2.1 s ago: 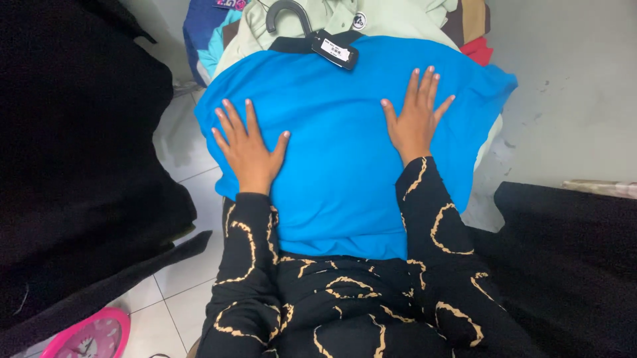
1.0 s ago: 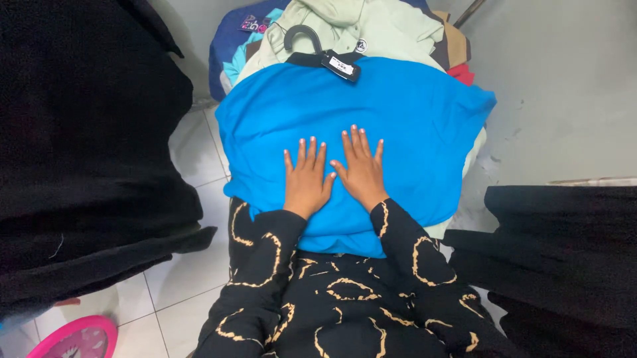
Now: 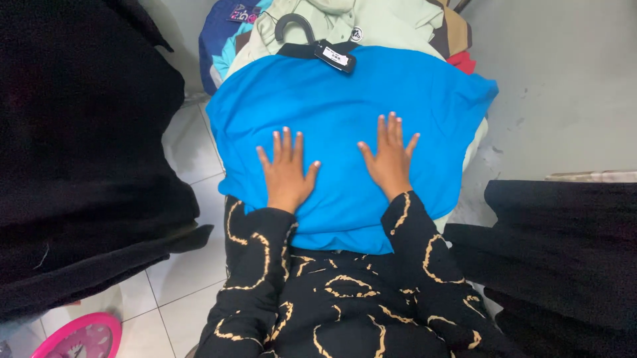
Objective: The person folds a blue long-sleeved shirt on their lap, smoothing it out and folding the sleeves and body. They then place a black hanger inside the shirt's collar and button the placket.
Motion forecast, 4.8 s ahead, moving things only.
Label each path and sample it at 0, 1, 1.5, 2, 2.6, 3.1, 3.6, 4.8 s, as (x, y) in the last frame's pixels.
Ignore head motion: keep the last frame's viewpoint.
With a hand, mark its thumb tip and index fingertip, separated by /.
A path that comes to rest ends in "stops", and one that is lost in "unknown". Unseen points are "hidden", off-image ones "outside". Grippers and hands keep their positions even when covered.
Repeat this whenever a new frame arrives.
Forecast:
left hand: (318, 164)/(301, 134) (301, 153)/(274, 123) (327, 136)/(305, 103) (324, 133)/(298, 100) (317, 144)/(287, 112) (343, 164)/(331, 135) (341, 173)/(325, 141) (335, 130)/(317, 96)
right hand: (360, 145)/(381, 118) (366, 132)/(390, 107) (327, 121)/(343, 88) (331, 122)/(346, 89) (381, 119)/(405, 93) (336, 150)/(349, 121) (337, 155)/(349, 125) (328, 109)/(340, 77)

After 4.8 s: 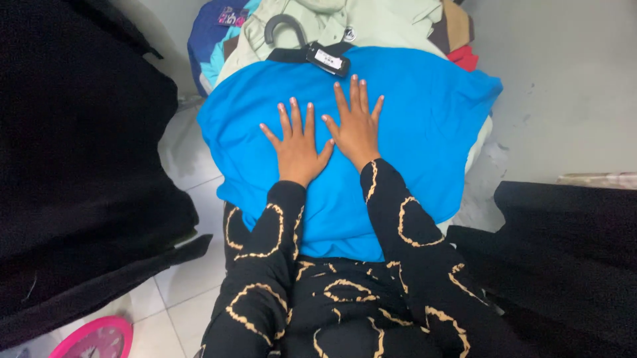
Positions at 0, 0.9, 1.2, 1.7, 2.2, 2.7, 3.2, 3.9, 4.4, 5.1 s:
left hand: (332, 140)/(311, 106) (332, 164)/(309, 130) (332, 169)/(309, 135) (333, 185)/(312, 150) (333, 127)/(310, 91) (334, 128)/(314, 92) (325, 147)/(299, 110) (308, 170)/(280, 139) (305, 177)/(279, 144) (330, 187)/(309, 154)
right hand: (325, 117)/(336, 84) (333, 142)/(347, 110) (334, 146)/(347, 114) (338, 163)/(348, 132) (325, 105)/(339, 70) (326, 108)/(340, 74) (346, 127)/(357, 92) (357, 148)/(375, 118) (344, 168)/(357, 134) (338, 176)/(349, 145)

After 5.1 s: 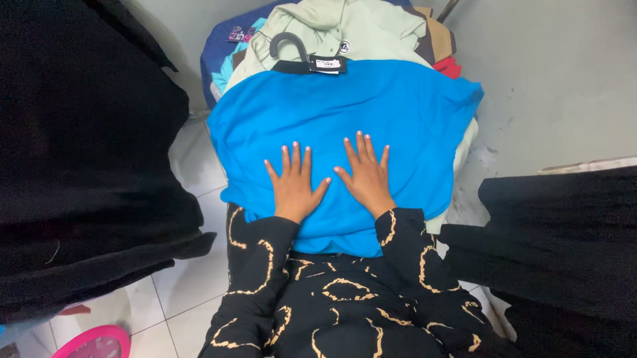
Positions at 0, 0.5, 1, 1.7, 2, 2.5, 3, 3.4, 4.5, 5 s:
blue shirt on a black hanger with tags: (338, 153) (338, 153) (332, 152) (308, 169) (307, 169) (301, 177) (287, 158) (323, 163) (336, 168) (349, 98)
left hand: (329, 180)/(309, 149) (304, 173)/(279, 146) (305, 161)/(278, 136) (328, 159)/(286, 122) (329, 154)/(291, 121) (356, 162)/(287, 115) (352, 203)/(284, 121) (321, 192)/(318, 111) (274, 190)/(286, 131) (226, 32)/outside
right hand: (336, 170)/(346, 140) (372, 152)/(390, 128) (409, 126)/(416, 122) (321, 231)/(316, 227) (366, 140)/(372, 130) (352, 173)/(343, 170) (341, 253)/(337, 195) (324, 235)/(325, 185) (420, 84)/(439, 38) (502, 19)/(534, 4)

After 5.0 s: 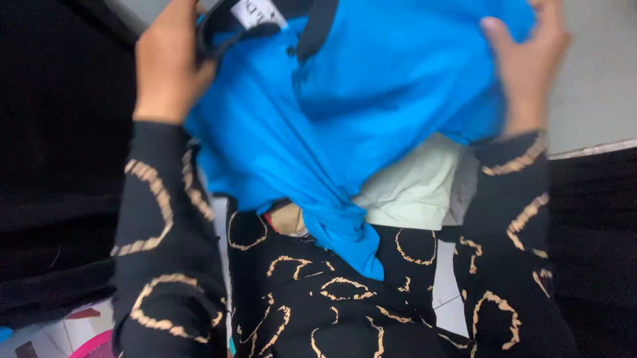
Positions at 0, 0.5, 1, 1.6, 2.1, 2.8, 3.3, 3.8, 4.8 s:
blue shirt on a black hanger with tags: (338, 104) (336, 129) (334, 137) (334, 158) (337, 162) stops
left hand: (214, 47)/(203, 4) (288, 204)/(308, 174) (258, 179)/(279, 158) (248, 189)/(257, 168) (323, 163)/(314, 137) (321, 142)/(331, 130) (325, 144)/(325, 144) stops
right hand: (484, 21)/(513, 6) (390, 141)/(407, 148) (434, 109)/(435, 101) (429, 127)/(449, 113) (334, 140)/(335, 126) (328, 144)/(336, 138) (333, 143)/(335, 139) stops

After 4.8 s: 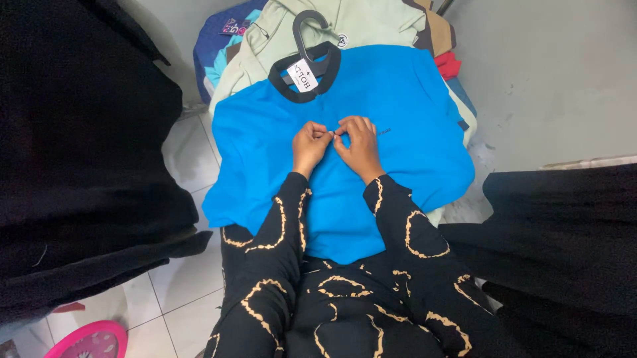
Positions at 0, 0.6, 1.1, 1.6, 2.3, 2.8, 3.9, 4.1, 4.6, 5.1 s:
left hand: (331, 135)/(325, 133) (329, 134)/(325, 132) (328, 136)/(324, 133) (328, 136)/(323, 134) (330, 137)/(329, 136) (329, 136)/(328, 138) (330, 139)/(330, 137) (329, 138)/(328, 135) (327, 135)/(322, 130) (323, 131)/(315, 119)

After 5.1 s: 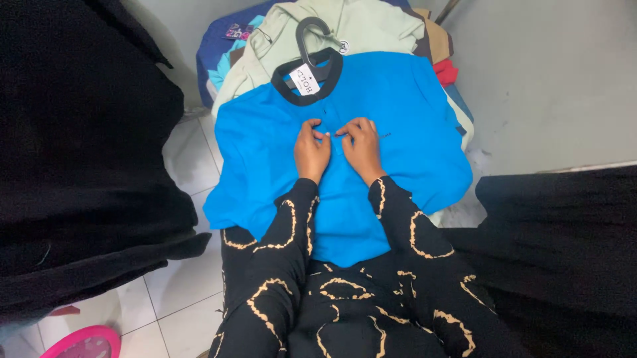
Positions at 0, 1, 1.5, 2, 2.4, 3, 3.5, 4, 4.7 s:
left hand: (326, 136)/(319, 124) (322, 114)/(322, 115) (321, 116)/(322, 112) (322, 114)/(320, 114) (321, 115)/(320, 114) (320, 117)/(318, 115) (321, 114)/(320, 114) (320, 117)/(314, 103) (305, 89)/(316, 82)
right hand: (348, 136)/(339, 136) (329, 124)/(332, 113) (329, 120)/(329, 110) (329, 122)/(331, 115) (330, 120)/(333, 111) (330, 123)/(331, 122) (330, 120)/(329, 110) stops

